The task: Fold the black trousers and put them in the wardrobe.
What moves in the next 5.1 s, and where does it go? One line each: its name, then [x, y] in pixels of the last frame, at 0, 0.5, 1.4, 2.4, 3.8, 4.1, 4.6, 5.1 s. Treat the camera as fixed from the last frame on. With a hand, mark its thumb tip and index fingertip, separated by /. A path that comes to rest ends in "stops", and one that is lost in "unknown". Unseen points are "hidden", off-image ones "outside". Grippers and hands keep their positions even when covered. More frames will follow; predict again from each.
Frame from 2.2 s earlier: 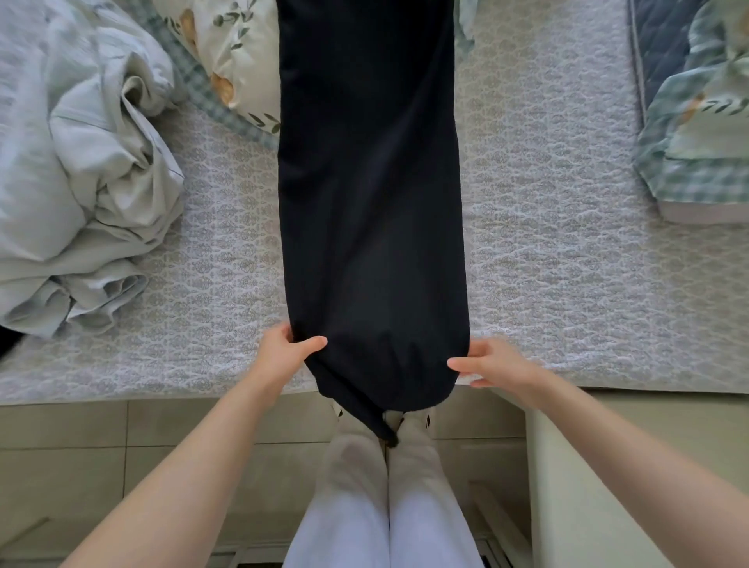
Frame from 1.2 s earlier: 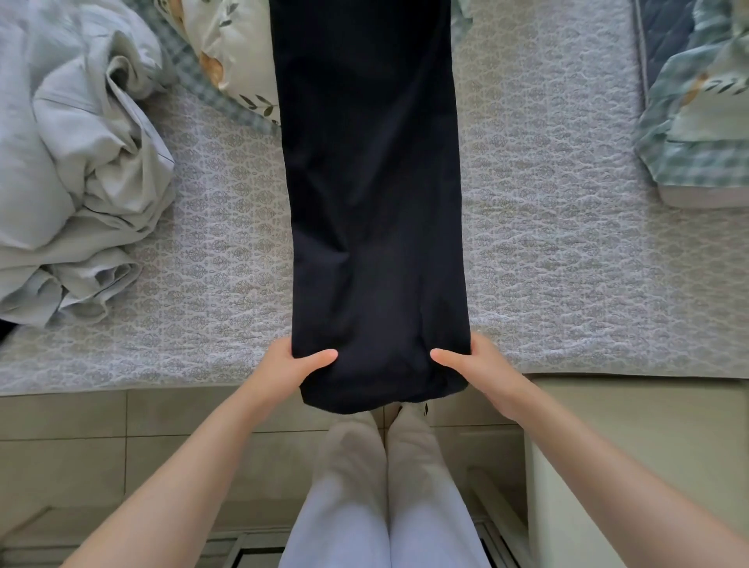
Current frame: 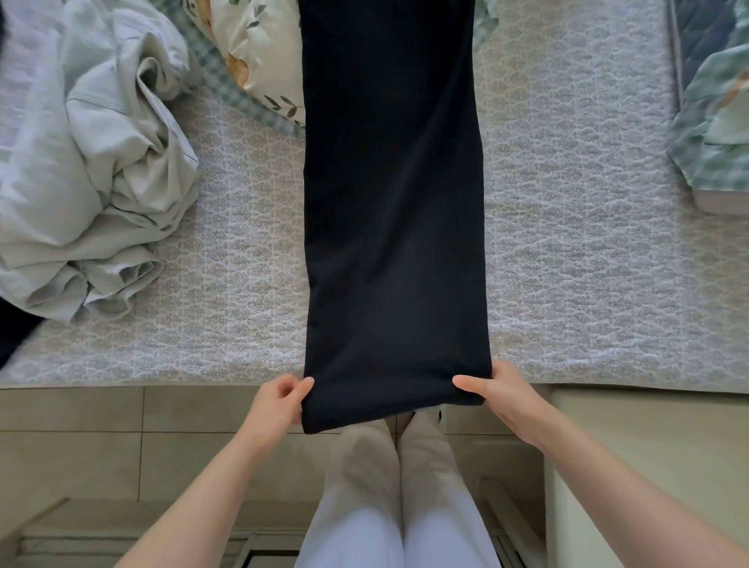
black trousers with elastic waistband: [393, 182] [390, 190] [398, 163] [404, 132] [404, 14] [401, 11] [400, 74] [402, 109]
left hand: [313, 377]/[307, 399] [343, 401]/[330, 378] [333, 238]/[327, 238] [320, 81]/[307, 84] outside outside outside [346, 195]/[346, 199]
right hand: [453, 382]/[446, 367] [433, 418]/[421, 405] [487, 256]/[492, 253] [508, 132]/[496, 141] outside outside [499, 67]/[480, 101] [477, 171]/[461, 188]

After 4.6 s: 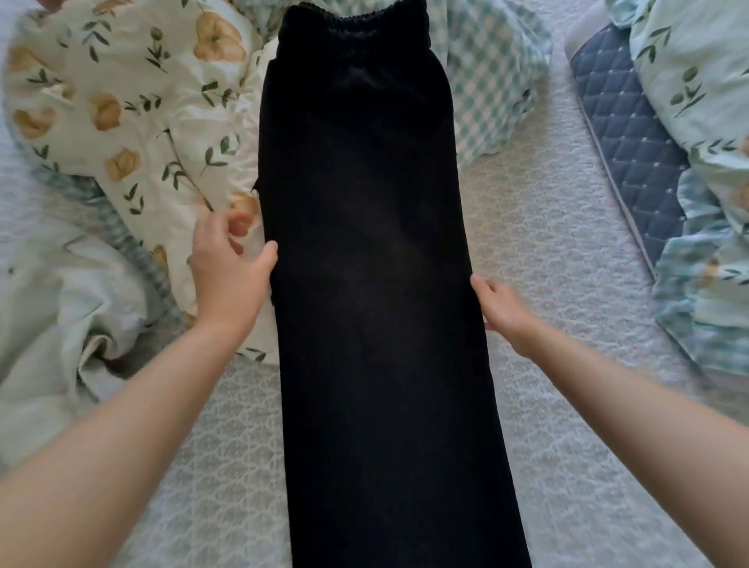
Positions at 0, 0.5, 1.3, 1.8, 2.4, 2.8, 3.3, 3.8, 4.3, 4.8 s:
black trousers with elastic waistband: [372, 281] [380, 335] [391, 379] [397, 407] [410, 406] [412, 414] [411, 417] [412, 416] [425, 456] [435, 489]
left hand: [272, 240]/[250, 217] [331, 445]/[330, 445] [341, 562]/[336, 544] outside outside outside outside outside outside outside
right hand: [471, 273]/[458, 298] [472, 388]/[457, 400] [496, 481]/[484, 459] outside outside outside outside outside outside outside

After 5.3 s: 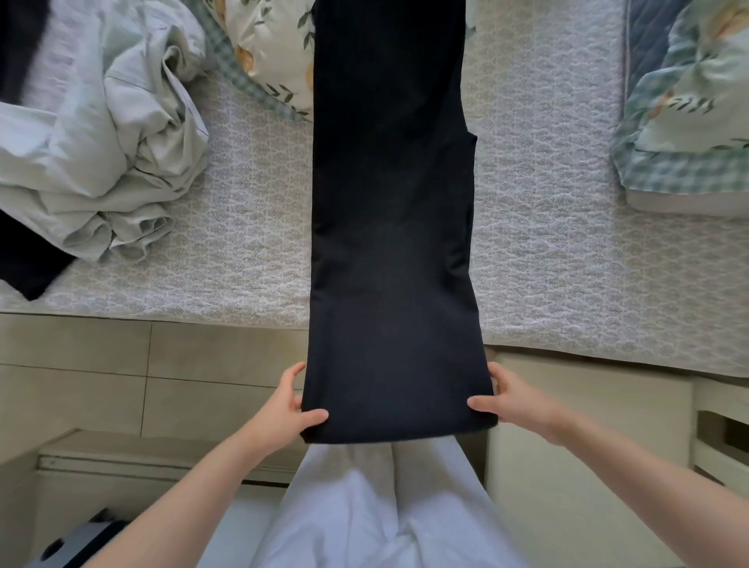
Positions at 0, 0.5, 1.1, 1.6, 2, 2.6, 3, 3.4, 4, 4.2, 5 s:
black trousers with elastic waistband: [392, 193] [392, 132] [389, 153] [389, 162] [387, 155] [388, 165] [388, 162] [406, 179] [422, 215] [416, 195] [416, 193]
left hand: [325, 413]/[308, 367] [311, 249]/[309, 259] [323, 305]/[323, 295] [311, 324]/[318, 285] [309, 315]/[318, 294] [304, 316]/[317, 297] [304, 312]/[317, 302] [321, 356]/[336, 343] [326, 355]/[332, 353] [335, 264]/[334, 270] [361, 260]/[349, 258]
right hand: [467, 401]/[464, 378] [478, 257]/[476, 259] [448, 303]/[439, 294] [456, 317]/[457, 315] [465, 326]/[448, 296] [458, 343]/[437, 313] [469, 330]/[448, 318] [506, 367]/[496, 353] [526, 351]/[513, 351] [514, 266]/[499, 266] [506, 248]/[487, 269]

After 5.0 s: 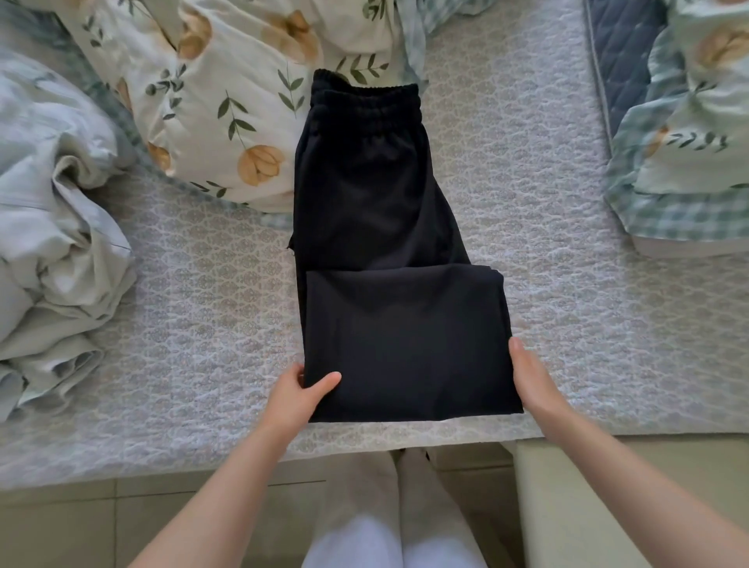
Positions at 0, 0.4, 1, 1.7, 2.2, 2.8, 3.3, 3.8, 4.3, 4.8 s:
black trousers with elastic waistband: [392, 275] [385, 278] [399, 347] [401, 381] [391, 352] [391, 348] [397, 361] [415, 402] [407, 384] [397, 374]
left hand: [337, 371]/[323, 365] [326, 389]/[327, 384] [329, 455]/[301, 432] [282, 383]/[292, 388] [290, 309]/[299, 311] [329, 315]/[317, 296] [348, 376]/[354, 376] [341, 415]/[356, 417] [352, 332]/[342, 344] [274, 323]/[292, 334]
right hand: [511, 332]/[490, 350] [477, 362]/[478, 368] [518, 442]/[529, 410] [508, 340]/[521, 354] [464, 290]/[450, 306] [380, 254]/[391, 227] [371, 283]/[371, 280] [375, 342]/[397, 391] [452, 347]/[455, 328] [474, 306]/[497, 294]

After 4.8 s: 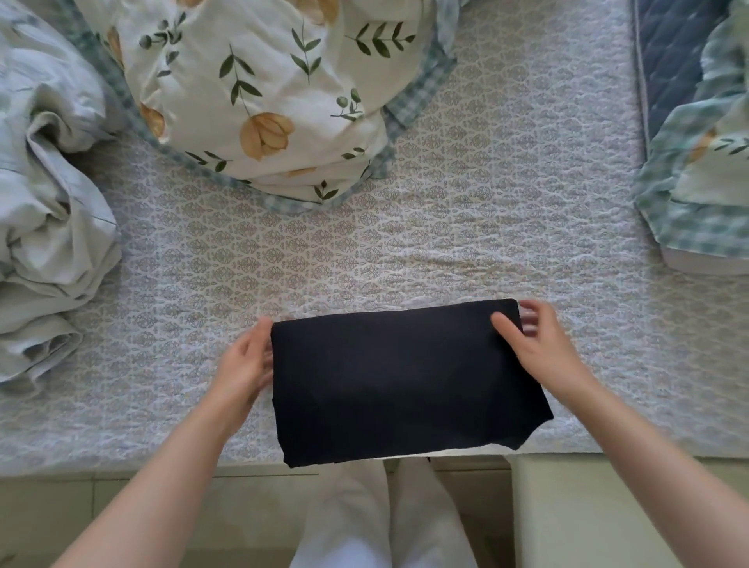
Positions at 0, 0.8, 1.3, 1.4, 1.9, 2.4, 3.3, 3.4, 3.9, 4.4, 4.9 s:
black trousers with elastic waistband: [404, 381] [396, 377] [358, 445] [326, 483] outside outside hidden hidden hidden hidden hidden
left hand: [273, 317]/[291, 330] [340, 387]/[325, 366] [221, 483]/[218, 486] [165, 554]/[166, 559] outside outside unknown
right hand: [492, 313]/[515, 301] [449, 372]/[457, 353] [433, 411]/[433, 370] [408, 435]/[409, 382] outside outside unknown

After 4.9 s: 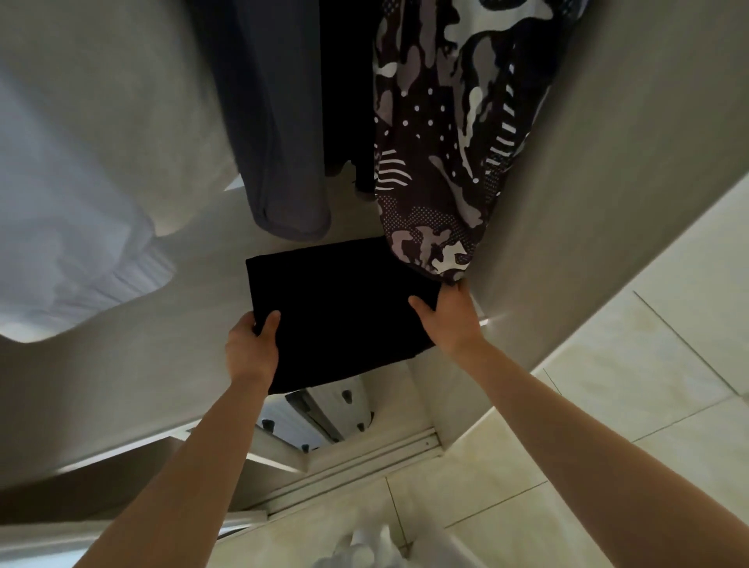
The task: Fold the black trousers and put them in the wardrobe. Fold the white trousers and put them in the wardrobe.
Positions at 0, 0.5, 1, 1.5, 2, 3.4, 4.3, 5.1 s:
black trousers with elastic waistband: [342, 314] [358, 302] [362, 299] [362, 299] [362, 299] hidden hidden hidden
left hand: [272, 312]/[274, 320] [288, 295]/[291, 307] [338, 361]/[340, 326] [436, 466]/[449, 437] [444, 545]/[462, 538] outside outside outside
right hand: [409, 299]/[439, 271] [438, 303]/[478, 282] [465, 355]/[488, 322] [505, 492]/[529, 470] outside outside outside unknown

